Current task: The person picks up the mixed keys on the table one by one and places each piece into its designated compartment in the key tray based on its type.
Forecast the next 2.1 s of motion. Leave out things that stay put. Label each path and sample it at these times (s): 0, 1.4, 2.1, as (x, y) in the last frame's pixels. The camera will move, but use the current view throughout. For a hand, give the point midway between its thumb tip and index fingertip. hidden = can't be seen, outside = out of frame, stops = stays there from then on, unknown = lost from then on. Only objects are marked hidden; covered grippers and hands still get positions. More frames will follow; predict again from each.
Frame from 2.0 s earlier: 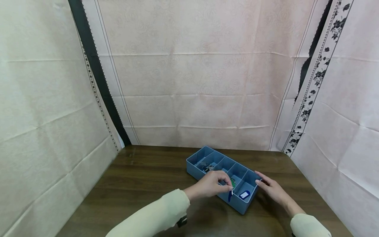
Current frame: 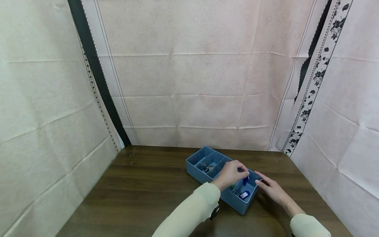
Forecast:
silver key with blue tag: (246, 180) (243, 197) (243, 197)
left hand: (247, 174) (237, 169) (208, 162)

